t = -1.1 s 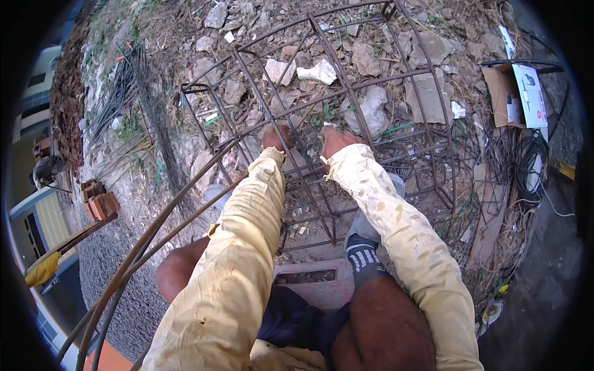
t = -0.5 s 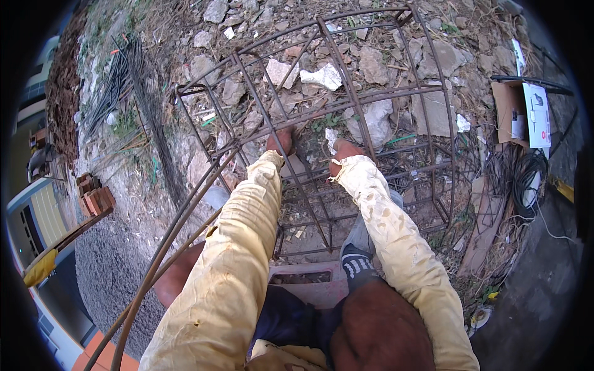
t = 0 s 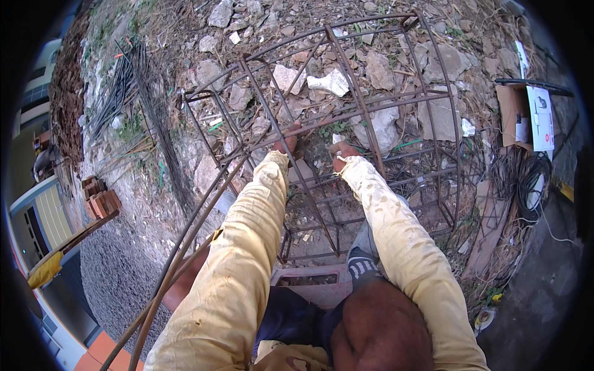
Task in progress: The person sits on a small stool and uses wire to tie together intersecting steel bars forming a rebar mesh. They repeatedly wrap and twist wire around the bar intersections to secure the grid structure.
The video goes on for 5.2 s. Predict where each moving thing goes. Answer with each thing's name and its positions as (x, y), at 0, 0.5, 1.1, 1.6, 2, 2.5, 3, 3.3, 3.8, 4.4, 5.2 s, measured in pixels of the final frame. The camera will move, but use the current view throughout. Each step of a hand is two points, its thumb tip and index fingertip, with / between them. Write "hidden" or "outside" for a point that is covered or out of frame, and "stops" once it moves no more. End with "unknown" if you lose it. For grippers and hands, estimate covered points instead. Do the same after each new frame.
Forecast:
left hand: (295, 120)/(301, 130) (298, 123)/(300, 132) (282, 149)/(282, 145) (292, 162)/(284, 156) (291, 154)/(284, 154) (289, 147)/(286, 145) (290, 137)/(288, 135) (285, 133)/(283, 131) (284, 136)/(283, 134) (279, 140)/(277, 139) unknown
right hand: (338, 159)/(332, 149) (331, 160)/(326, 153) (303, 154)/(295, 144) (306, 151)/(300, 144) (308, 151)/(302, 145) (310, 152)/(302, 143) (309, 153)/(303, 146) (309, 158)/(302, 148) (307, 162)/(308, 157) (309, 160)/(304, 155) (316, 164)/(309, 157)

